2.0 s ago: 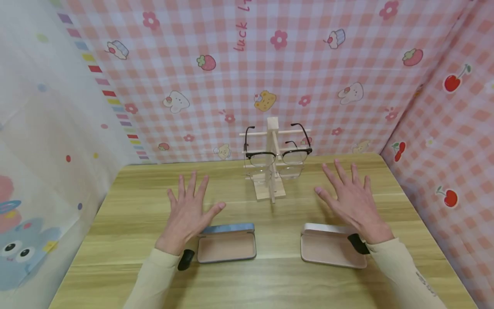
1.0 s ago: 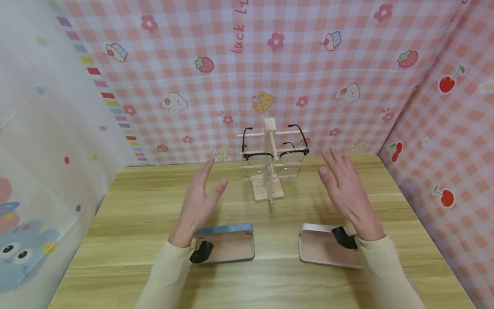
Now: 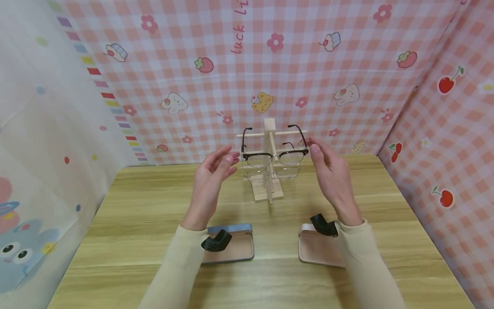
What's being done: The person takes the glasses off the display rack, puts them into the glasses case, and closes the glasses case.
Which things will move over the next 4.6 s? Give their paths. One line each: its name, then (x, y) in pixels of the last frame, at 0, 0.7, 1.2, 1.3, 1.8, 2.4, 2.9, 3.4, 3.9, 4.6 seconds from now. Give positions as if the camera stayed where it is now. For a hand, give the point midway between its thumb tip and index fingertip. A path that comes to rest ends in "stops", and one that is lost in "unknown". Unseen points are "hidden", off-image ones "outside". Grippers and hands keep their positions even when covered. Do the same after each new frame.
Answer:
black-framed glasses: (276, 157) (275, 157) (275, 156) (275, 156) (275, 161) (275, 173) (275, 178) (275, 181) (272, 184) (269, 187)
left hand: (232, 152) (242, 149) (243, 147) (243, 146) (241, 151) (239, 161) (240, 167) (240, 173) (240, 179) (236, 181)
right hand: (307, 142) (301, 142) (301, 141) (302, 141) (303, 145) (302, 157) (302, 162) (302, 167) (299, 176) (294, 184)

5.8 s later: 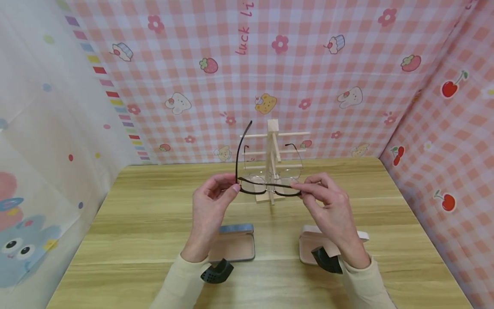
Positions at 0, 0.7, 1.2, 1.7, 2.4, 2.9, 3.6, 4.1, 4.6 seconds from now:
black-framed glasses: (270, 188) (269, 190) (268, 193) (267, 194) (266, 194) (266, 194) (259, 200) (248, 207) (238, 220)
left hand: (237, 180) (239, 184) (239, 189) (239, 191) (238, 192) (238, 193) (233, 200) (222, 208) (211, 218)
right hand: (296, 187) (295, 187) (295, 191) (294, 191) (293, 191) (292, 192) (283, 198) (272, 207) (263, 219)

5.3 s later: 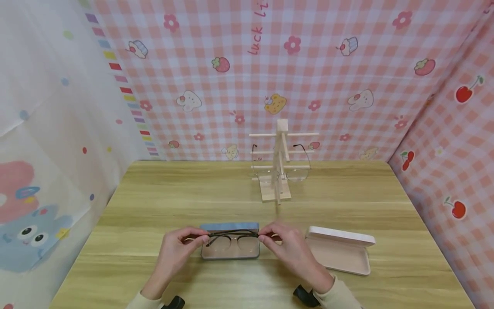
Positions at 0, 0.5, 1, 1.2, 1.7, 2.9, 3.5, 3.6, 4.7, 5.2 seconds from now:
left hand: (210, 233) (209, 236) (209, 238) (209, 238) (210, 238) (209, 223) (209, 232) (209, 233) (210, 235) (212, 239)
right hand: (257, 233) (254, 235) (252, 236) (252, 236) (253, 236) (248, 222) (248, 229) (248, 230) (248, 235) (248, 242)

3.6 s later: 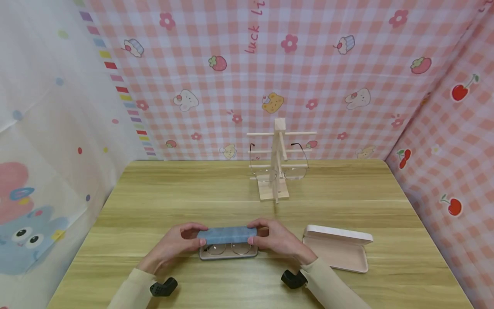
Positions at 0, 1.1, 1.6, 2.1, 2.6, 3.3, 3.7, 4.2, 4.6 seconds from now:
left hand: (207, 233) (208, 235) (210, 239) (218, 208) (232, 182) (247, 167) (250, 166) stops
right hand: (246, 230) (247, 235) (247, 241) (274, 220) (306, 186) (309, 161) (306, 161) (304, 162) (306, 165)

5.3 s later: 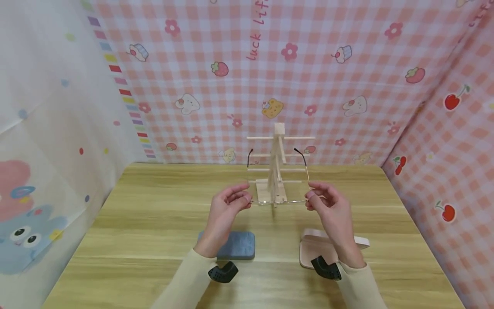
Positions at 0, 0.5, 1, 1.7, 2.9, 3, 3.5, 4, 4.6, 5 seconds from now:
thin metal-framed glasses: (278, 203) (277, 212) (273, 212) (270, 213) (267, 216) (267, 217) (267, 218) (277, 224) (292, 232) (301, 240)
left hand: (249, 190) (248, 203) (245, 208) (242, 206) (242, 210) (242, 211) (242, 213) (253, 218) (267, 228) (276, 233)
right hand: (304, 188) (303, 204) (299, 211) (292, 213) (290, 212) (289, 212) (289, 214) (298, 219) (310, 231) (321, 236)

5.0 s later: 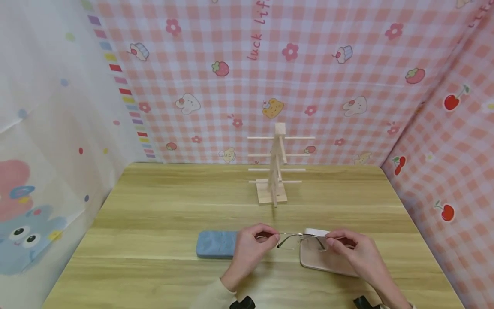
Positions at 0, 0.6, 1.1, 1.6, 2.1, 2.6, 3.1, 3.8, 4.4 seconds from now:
thin metal-framed glasses: (302, 239) (322, 250) (327, 253) (329, 256) (329, 257) (331, 257) (331, 257) (331, 257) hidden
left hand: (277, 232) (296, 241) (301, 242) (303, 244) (303, 244) (294, 232) (305, 228) (307, 235) (309, 246)
right hand: (321, 236) (340, 245) (346, 249) (347, 252) (347, 252) (362, 247) (355, 233) (348, 238) (348, 250)

